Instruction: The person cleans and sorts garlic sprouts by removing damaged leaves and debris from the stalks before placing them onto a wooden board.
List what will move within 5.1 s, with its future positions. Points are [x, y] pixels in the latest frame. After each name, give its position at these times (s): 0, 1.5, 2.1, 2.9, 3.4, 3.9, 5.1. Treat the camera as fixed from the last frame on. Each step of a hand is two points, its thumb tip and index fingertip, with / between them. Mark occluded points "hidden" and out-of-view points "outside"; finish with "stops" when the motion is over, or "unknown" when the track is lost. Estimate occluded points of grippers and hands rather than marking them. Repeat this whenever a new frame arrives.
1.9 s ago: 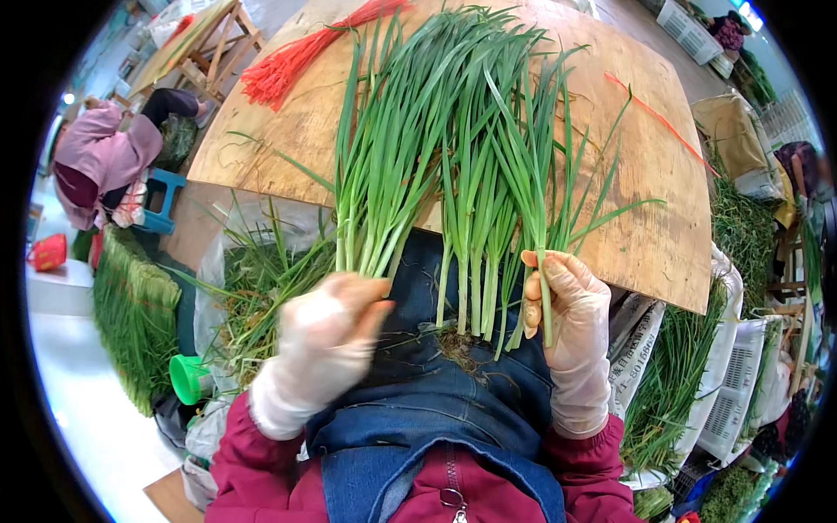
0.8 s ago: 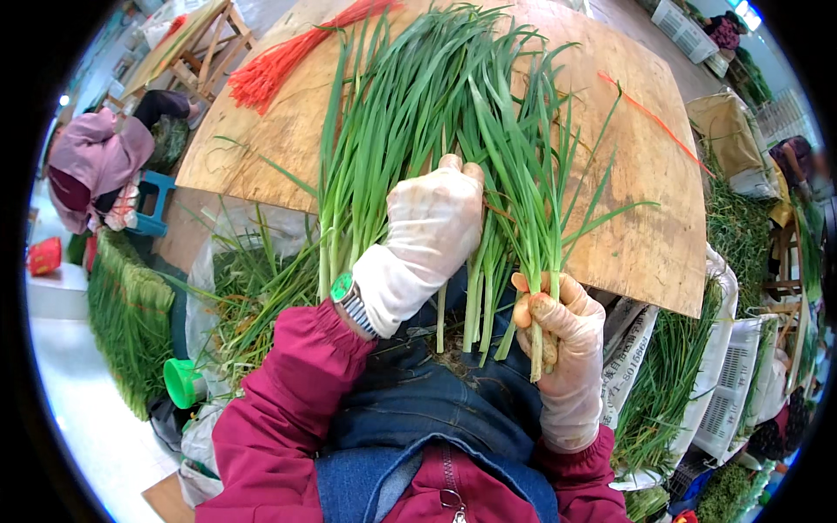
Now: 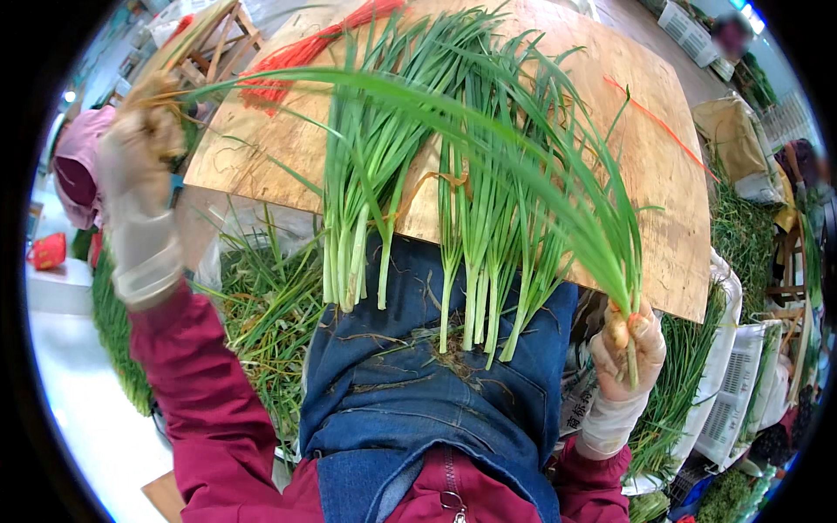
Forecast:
small bunch of garlic sprouts: [604, 242] [566, 230] [576, 232] [540, 237] stops
withered brown leaf: [154, 94] [300, 210] hidden hidden hidden hidden hidden
thick garlic sprout: hidden [454, 210] [454, 210] [436, 230] [442, 241] [458, 246] [473, 259]
left hand: [134, 101]/[155, 85] [202, 205]/[203, 203] [334, 353]/[337, 341] [421, 310]/[432, 328] [429, 309]/[438, 328] [416, 302]/[424, 324] [431, 364]/[441, 366]
right hand: [639, 319]/[616, 295] [558, 305]/[537, 284] [560, 302]/[548, 293] [538, 311]/[542, 289] [437, 287]/[440, 280] [438, 285]/[443, 266] [464, 305]/[453, 307]

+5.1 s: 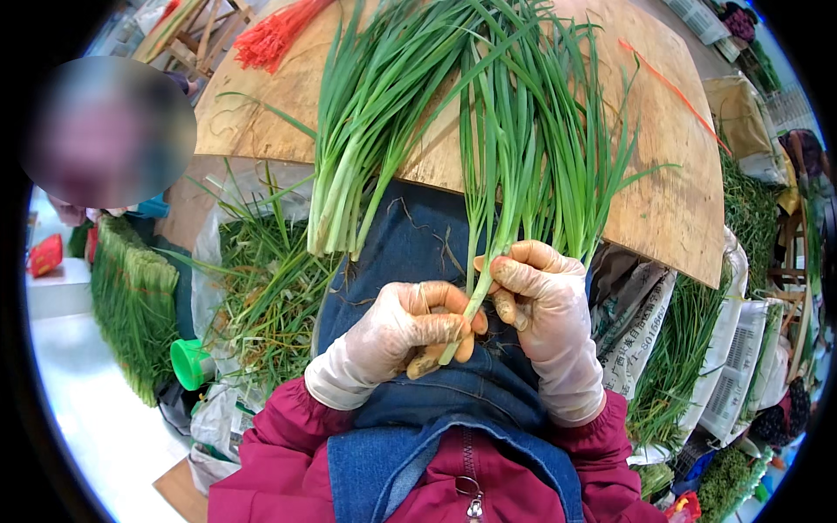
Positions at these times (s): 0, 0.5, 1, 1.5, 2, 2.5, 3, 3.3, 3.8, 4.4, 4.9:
thick garlic sprout: [510, 209] [510, 206] [504, 209] [507, 212] [509, 223] [511, 217] [537, 207] [532, 189] hidden hidden hidden
few garlic sprouts: hidden hidden hidden hidden hidden hidden hidden hidden [400, 117] [438, 130] [478, 136]
left hand: [467, 322]/[473, 325] [446, 342]/[435, 330] [460, 341]/[458, 337] [461, 325]/[459, 331] [469, 304]/[471, 317] [485, 298]/[473, 308] [212, 305]/[208, 293] [240, 272]/[232, 264] [372, 255]/[369, 237] [421, 258]/[411, 226] [405, 133]/[402, 92]
right hand: [500, 258]/[487, 261] [502, 255]/[496, 262] [500, 251]/[493, 258] [506, 252]/[491, 258] [469, 352]/[477, 334] [480, 352]/[490, 342] [518, 321]/[528, 307] [549, 292]/[572, 264] [378, 183]/[392, 193] [432, 202]/[428, 201] [483, 203]/[461, 206]

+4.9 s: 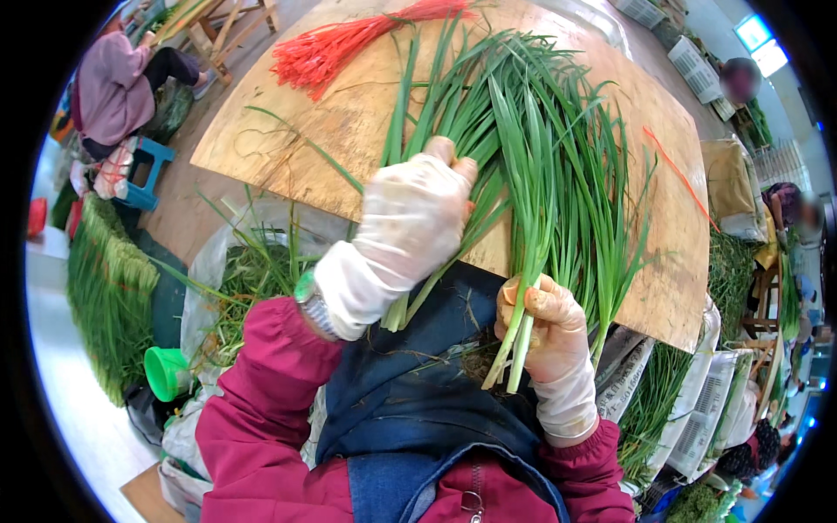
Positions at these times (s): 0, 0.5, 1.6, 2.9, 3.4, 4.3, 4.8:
few garlic sprouts: [534, 229] [535, 240] [526, 244] [532, 257] stops
left hand: [461, 207]/[467, 167] [515, 272]/[508, 256] [482, 248]/[498, 221] [462, 292]/[464, 300] [364, 359]/[362, 349] [493, 351]/[489, 365] [501, 354]/[498, 364]
right hand: [532, 293]/[506, 288] [540, 305]/[511, 294] [508, 316]/[504, 306] [535, 310]/[516, 299] [526, 302]/[510, 291] [514, 323]/[500, 307] [512, 342]/[507, 313]

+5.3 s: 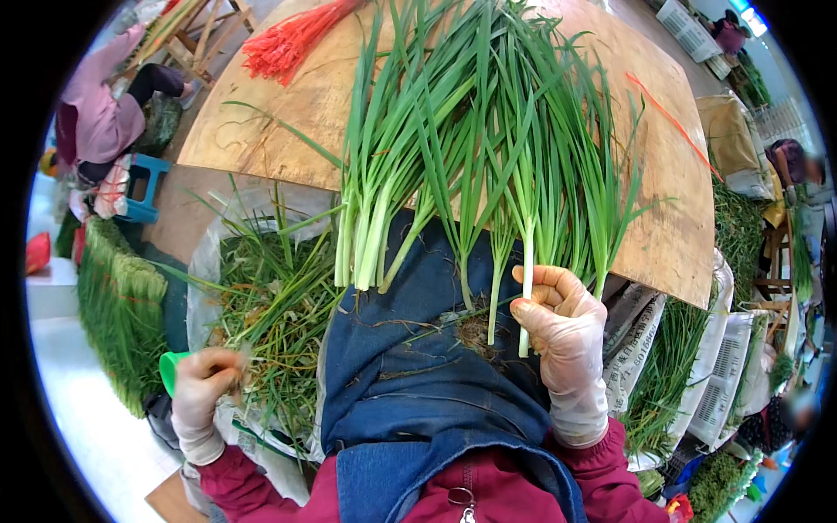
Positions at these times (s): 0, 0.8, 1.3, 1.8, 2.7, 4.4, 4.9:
few garlic sprouts: [526, 203] [523, 202] [519, 204] [499, 207] [501, 213] [492, 185] hidden
left hand: [236, 373]/[234, 368] [521, 227]/[508, 233] [391, 125]/[402, 137] [456, 198]/[461, 182] [487, 216]/[482, 188] [320, 264]/[315, 248] [383, 250]/[369, 248]
right hand: [516, 304]/[523, 276] [494, 316]/[513, 292] [499, 319]/[519, 300] [482, 323]/[496, 308] [490, 315]/[504, 305] [454, 219]/[478, 198] [409, 191]/[424, 203]

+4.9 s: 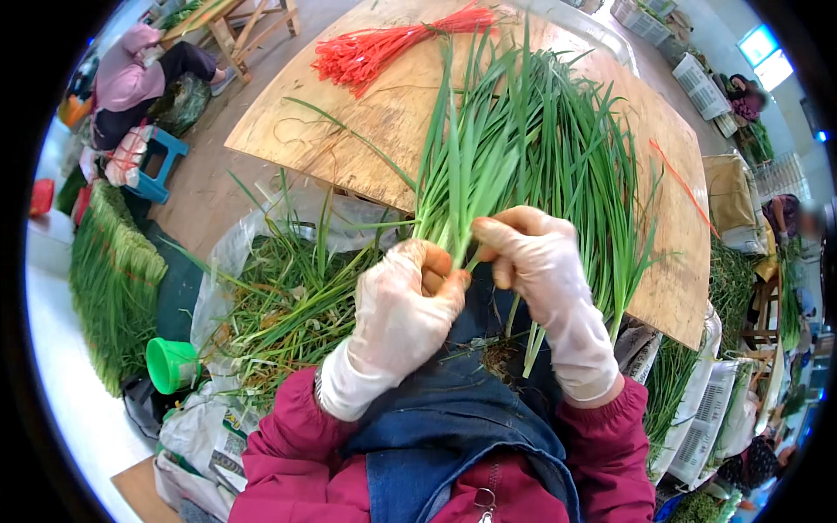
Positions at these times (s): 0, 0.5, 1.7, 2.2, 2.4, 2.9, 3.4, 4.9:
garlic sprout: [468, 203] [489, 219] [496, 219] [634, 248] [591, 252] hidden hidden hidden
pair of garlic sprouts: hidden hidden hidden hidden hidden [515, 214] [516, 233] [541, 255]
left hand: [453, 270]/[440, 267] [468, 267]/[470, 279] [472, 322]/[473, 335] [256, 330]/[256, 320] [330, 311]/[329, 290] [487, 327]/[486, 308] [514, 241]/[506, 257] [522, 265]/[523, 274]
right hand: [488, 223]/[493, 235] [493, 243]/[482, 251] [502, 258]/[488, 262] [612, 285]/[604, 269] [592, 295]/[585, 292] [503, 272]/[500, 275] [508, 306]/[492, 308] [518, 295]/[520, 294]

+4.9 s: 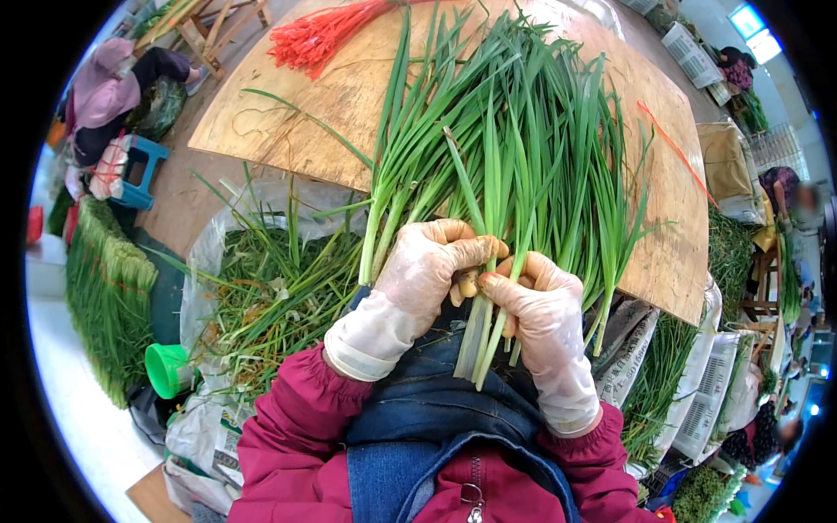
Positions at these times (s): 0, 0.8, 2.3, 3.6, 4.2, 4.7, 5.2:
pair of garlic sprouts: [513, 229] [570, 228] [591, 217] hidden hidden hidden hidden
slender garlic sprout: hidden hidden hidden hidden [434, 192] [475, 195] [563, 189]
yellow-green leaf: hidden hidden hidden hidden [411, 197] [426, 210] [181, 345]
left hand: [492, 242]/[494, 251] [248, 310]/[245, 300] [400, 214]/[391, 192] [358, 222]/[360, 204] [385, 270]/[407, 237] [447, 254]/[457, 265] [229, 395]/[231, 389]
right hand: [488, 276]/[491, 274] [570, 279]/[553, 267] [588, 253]/[590, 251] [450, 242]/[443, 249] [428, 192]/[438, 215] [488, 198]/[473, 198] [581, 161]/[562, 156]

